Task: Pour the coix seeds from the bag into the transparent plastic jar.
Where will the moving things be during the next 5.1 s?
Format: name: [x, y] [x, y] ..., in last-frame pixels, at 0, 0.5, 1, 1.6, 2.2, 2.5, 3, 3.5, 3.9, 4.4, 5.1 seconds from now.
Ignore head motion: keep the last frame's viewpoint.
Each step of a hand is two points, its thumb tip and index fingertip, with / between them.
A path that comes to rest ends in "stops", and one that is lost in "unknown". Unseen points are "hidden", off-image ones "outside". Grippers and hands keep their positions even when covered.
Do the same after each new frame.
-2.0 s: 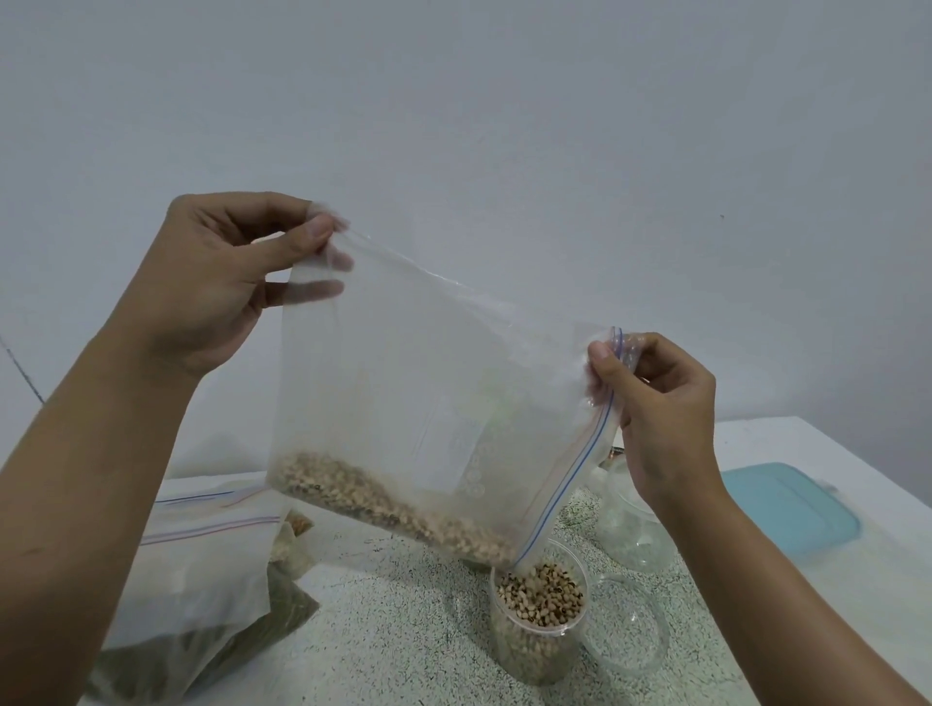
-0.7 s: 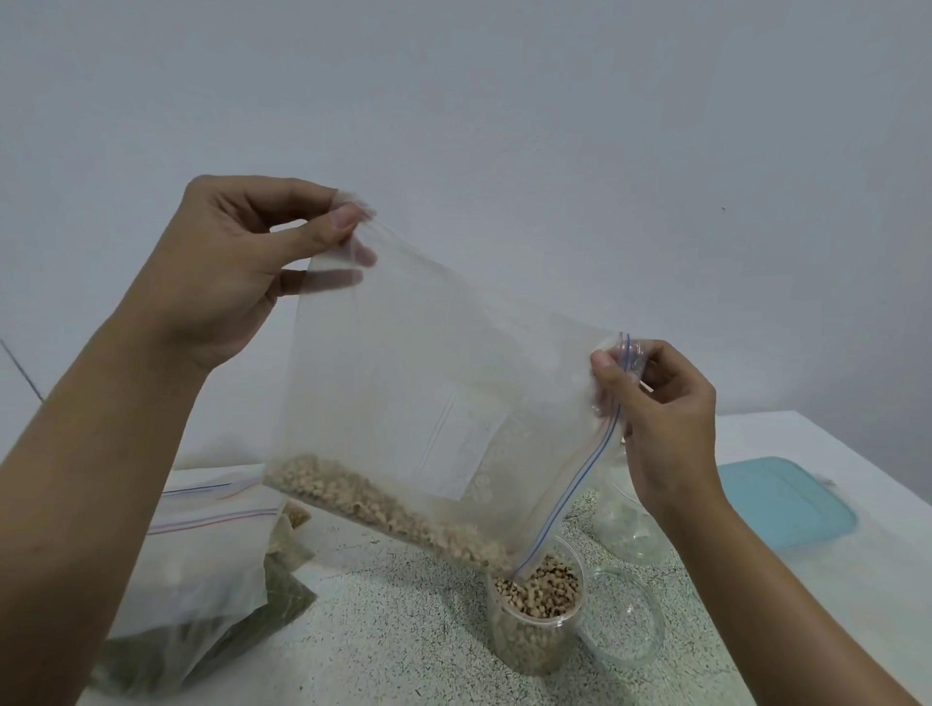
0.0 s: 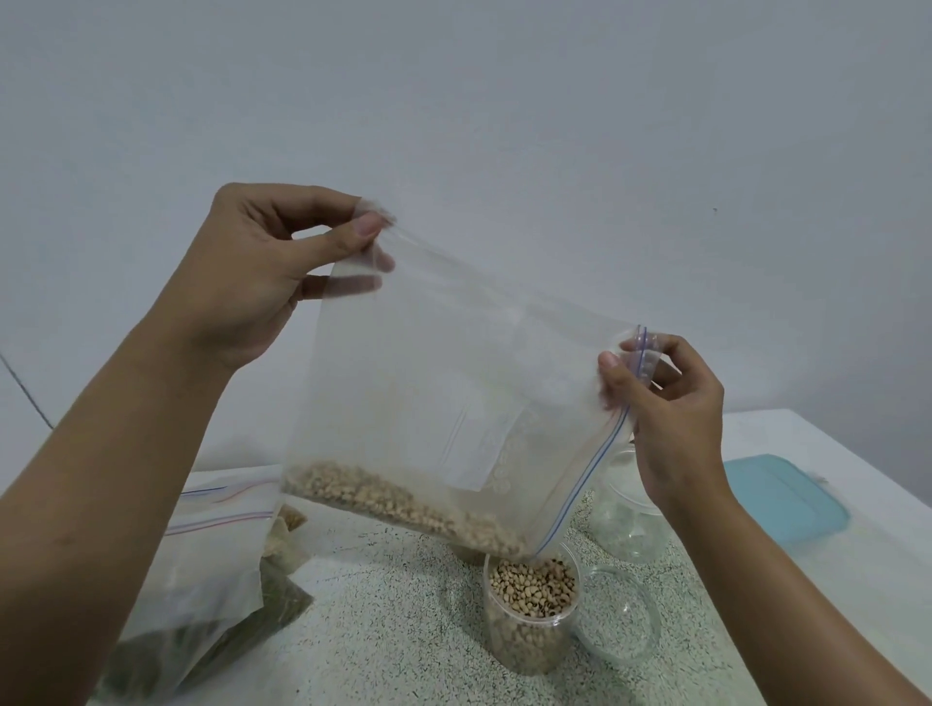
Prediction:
clear zip bag for coix seeds: [460, 397] [455, 405] [426, 396] [443, 400] [436, 406] [436, 406] [435, 401] [447, 394] [444, 390] [452, 388] [466, 389]
left hand: [377, 222]/[388, 223] [369, 219]/[384, 220] [342, 197]/[357, 202] [369, 209]/[383, 209] [370, 210]/[380, 211] [363, 211]/[376, 215] [358, 200]/[367, 211] [379, 181]/[385, 190] [381, 188]/[389, 197] [399, 179]/[403, 184] [422, 184]/[428, 190]
right hand: [603, 357]/[620, 352] [608, 370]/[620, 364] [585, 366]/[599, 359] [597, 362]/[610, 366] [591, 373]/[611, 375] [592, 374]/[610, 378] [592, 367]/[613, 368] [609, 357]/[626, 354] [596, 369]/[621, 368] [605, 362]/[632, 359] [617, 357]/[643, 358]

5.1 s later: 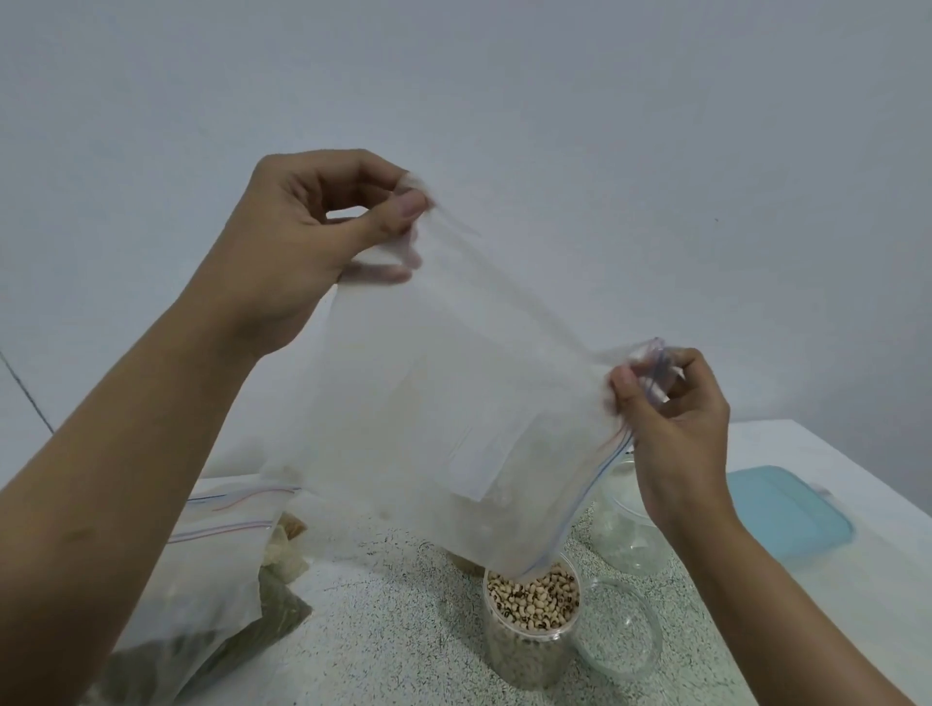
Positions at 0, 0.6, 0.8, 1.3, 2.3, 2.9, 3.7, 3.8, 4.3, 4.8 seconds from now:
clear zip bag for coix seeds: [466, 400] [484, 436] [482, 432] [514, 410] [499, 404] [496, 441] [515, 408] [505, 403] [434, 434] [520, 500]
left hand: [423, 199]/[429, 205] [376, 379]/[377, 395] [387, 360]/[381, 387] [505, 277]/[486, 307] [505, 277]/[481, 284] [387, 378]/[387, 389] [463, 323]/[455, 327] [436, 314]/[429, 318] [337, 422]/[316, 412] [396, 409]/[387, 419]
right hand: [617, 369]/[643, 370] [615, 385]/[633, 387] [620, 384]/[634, 382] [676, 390]/[663, 401] [666, 385]/[652, 398] [652, 376]/[641, 391] [645, 386]/[633, 393] [642, 378]/[630, 388] [543, 336]/[547, 326] [491, 354]/[486, 333]

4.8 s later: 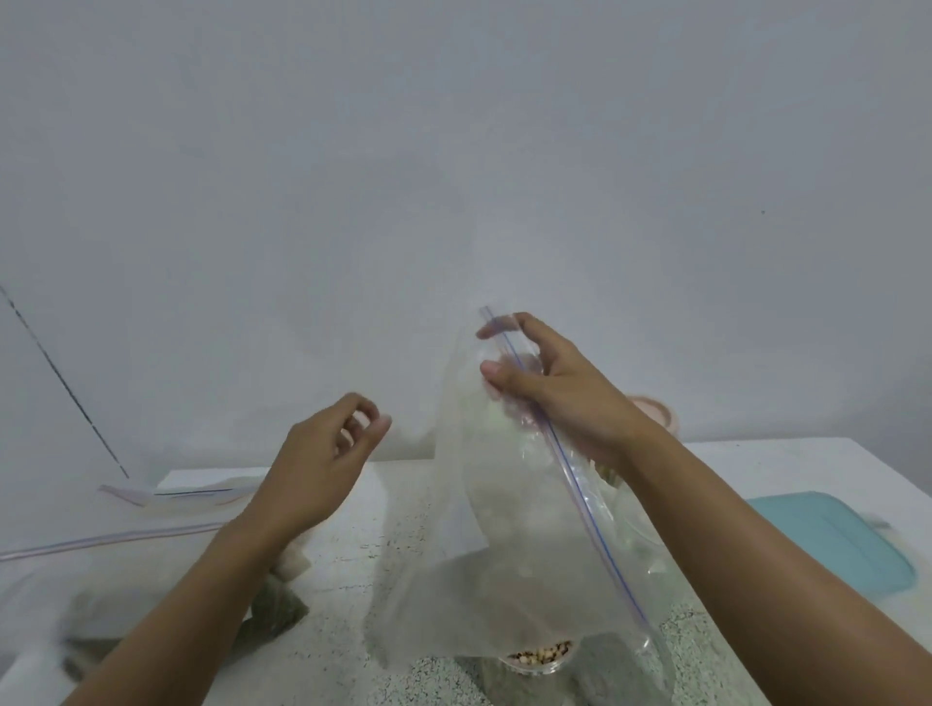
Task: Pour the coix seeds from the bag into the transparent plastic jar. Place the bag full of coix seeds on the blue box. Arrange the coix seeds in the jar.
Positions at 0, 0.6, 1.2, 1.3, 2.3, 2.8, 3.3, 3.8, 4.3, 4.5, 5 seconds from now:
clear zip bag for coix seeds: [510, 524] [593, 520] [510, 457] [511, 457] [896, 555] [915, 650] outside [904, 648] [895, 665] [903, 661] [889, 650]
box with blue lid: [833, 544] [833, 544] [833, 544] [833, 544] [833, 544] [833, 544] outside outside [893, 466] [862, 528] [808, 546]
left hand: [387, 417]/[380, 427] [514, 323]/[513, 352] [385, 285]/[395, 310] [369, 302]/[383, 325] [713, 414]/[715, 434] [742, 514]/[783, 556] [784, 555]/[784, 558] [818, 433]/[803, 455] [791, 476]/[787, 503] [782, 531]/[784, 561] [791, 540]/[767, 542]
right hand: [485, 363]/[482, 339] [585, 386]/[574, 336] [609, 369]/[624, 374] [622, 380]/[633, 377] [897, 419]/[883, 429] [918, 517]/[909, 531] [911, 526]/[902, 541] [909, 525]/[909, 529] [870, 521]/[889, 540] [879, 509]/[883, 524] [896, 496]/[896, 490]

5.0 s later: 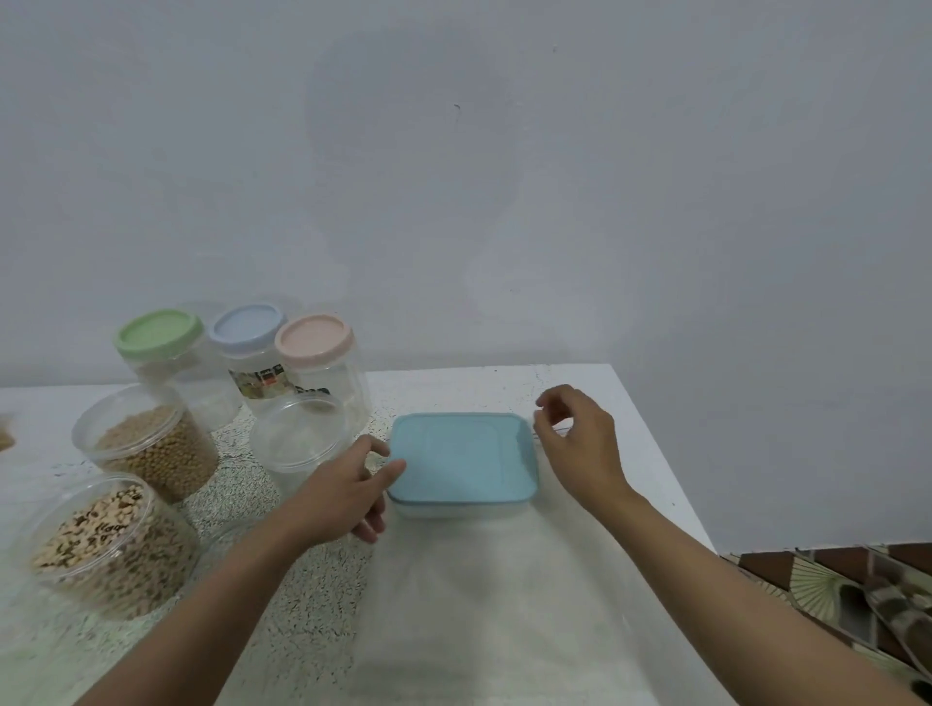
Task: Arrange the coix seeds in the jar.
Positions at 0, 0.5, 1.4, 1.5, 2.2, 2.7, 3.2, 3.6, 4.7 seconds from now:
transparent plastic jar: [112, 546] [112, 546] [91, 550] [89, 550] [126, 546] [154, 548] [156, 549] [154, 548] [142, 548]
clear round jar lid: [244, 570] [244, 570] [214, 589] [201, 578] [54, 512] [57, 522] [69, 527] [75, 525] [79, 526]
left hand: [401, 458]/[394, 459] [176, 418]/[181, 445] [32, 520]/[64, 478] [20, 526]/[64, 478] [75, 560]/[106, 473] [111, 590]/[119, 476] [96, 599]/[131, 497] [103, 588]/[116, 477] [95, 586]/[119, 485]
right hand: [543, 417]/[540, 411] [312, 466]/[316, 469] [197, 577]/[213, 527] [190, 533]/[191, 519] outside/[30, 485] [11, 588]/outside [41, 581]/outside outside/[64, 478] [40, 543]/[48, 479]

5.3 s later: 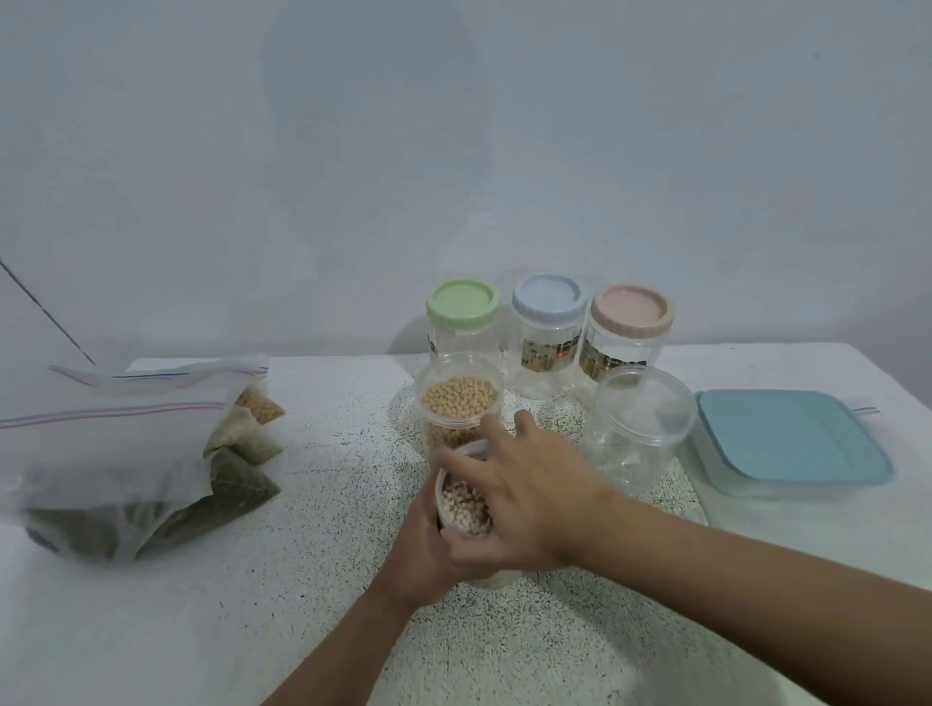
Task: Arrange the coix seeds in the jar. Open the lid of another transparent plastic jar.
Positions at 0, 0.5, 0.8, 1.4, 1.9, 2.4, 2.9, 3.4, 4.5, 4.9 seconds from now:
transparent plastic jar: [484, 517] [487, 520] [489, 522] [490, 524] [501, 529] [500, 531] [501, 527] [524, 506] [549, 414] [549, 414]
clear round jar lid: [484, 491] [488, 496] [488, 498] [494, 495] [502, 508] [500, 508] [501, 503] [523, 479] [549, 395] [549, 395]
transparent plastic jar: [636, 426] [636, 426] [636, 426] [636, 426] [636, 426] [636, 426] [636, 426] [636, 426] [638, 433] [626, 487]
clear round jar lid: [645, 403] [645, 403] [645, 403] [645, 403] [645, 403] [645, 403] [645, 403] [645, 403] [642, 404] [629, 459]
left hand: [503, 538]/[475, 457] [498, 555]/[475, 461] [507, 561]/[473, 462] [534, 539]/[482, 453] [531, 570]/[485, 465] [528, 576]/[491, 466] [534, 582]/[500, 461] [480, 479]/[496, 484] [516, 426]/[532, 444] [549, 451]/[565, 455]
right hand: [433, 532]/[434, 444] [443, 540]/[444, 444] [459, 556]/[445, 460] [432, 506]/[485, 420] [488, 571]/[440, 488] [470, 558]/[447, 480] [468, 551]/[475, 448] [542, 557]/[562, 503] [624, 396]/[629, 372] [602, 444]/[614, 414]

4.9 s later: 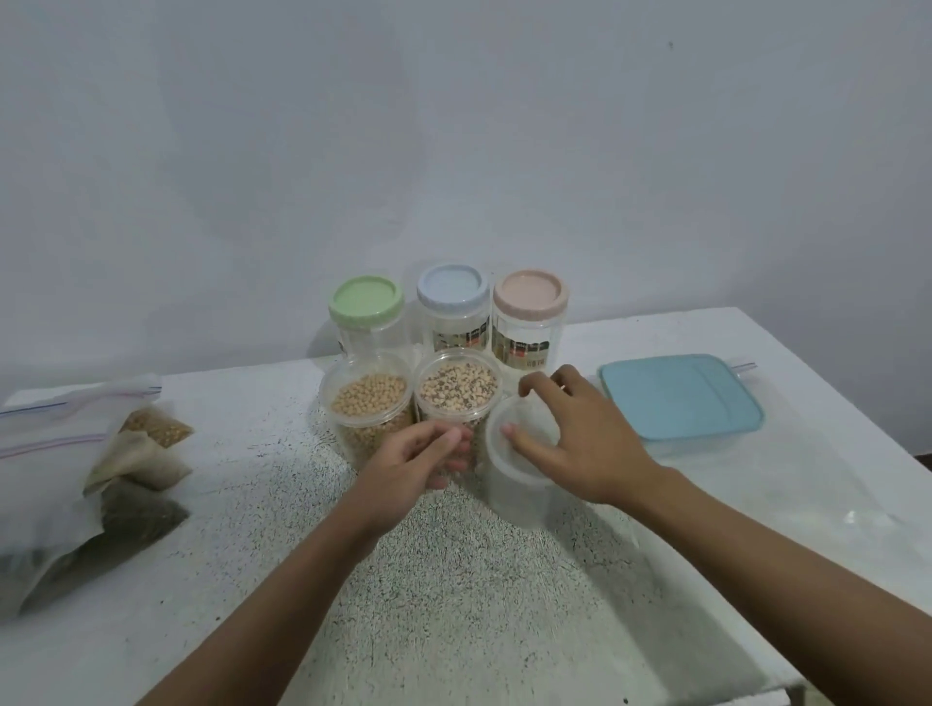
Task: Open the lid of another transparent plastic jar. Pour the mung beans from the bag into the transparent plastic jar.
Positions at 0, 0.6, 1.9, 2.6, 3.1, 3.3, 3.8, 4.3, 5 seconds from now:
transparent plastic jar: [527, 463] [370, 543] [373, 516] [369, 516] [374, 516] [374, 516] [397, 517] [412, 497] [433, 511]
clear round jar lid: [530, 437] [360, 515] [358, 488] [352, 489] [353, 492] [359, 486] [381, 492] [477, 434] [523, 526]
left hand: [454, 438]/[471, 440] [377, 591]/[375, 480] [397, 546]/[398, 465] [399, 561]/[398, 477] [396, 543]/[396, 461] [399, 564]/[400, 474] [405, 561]/[408, 481] [430, 559]/[402, 448] [427, 577]/[405, 454]
right hand: [501, 426]/[516, 395] [321, 523]/[318, 487] [305, 527]/[317, 463] [293, 544]/[314, 528] [330, 535]/[300, 513] [310, 544]/[310, 461] [366, 553]/[319, 495] [454, 421]/[439, 402] [506, 487]/[484, 459]

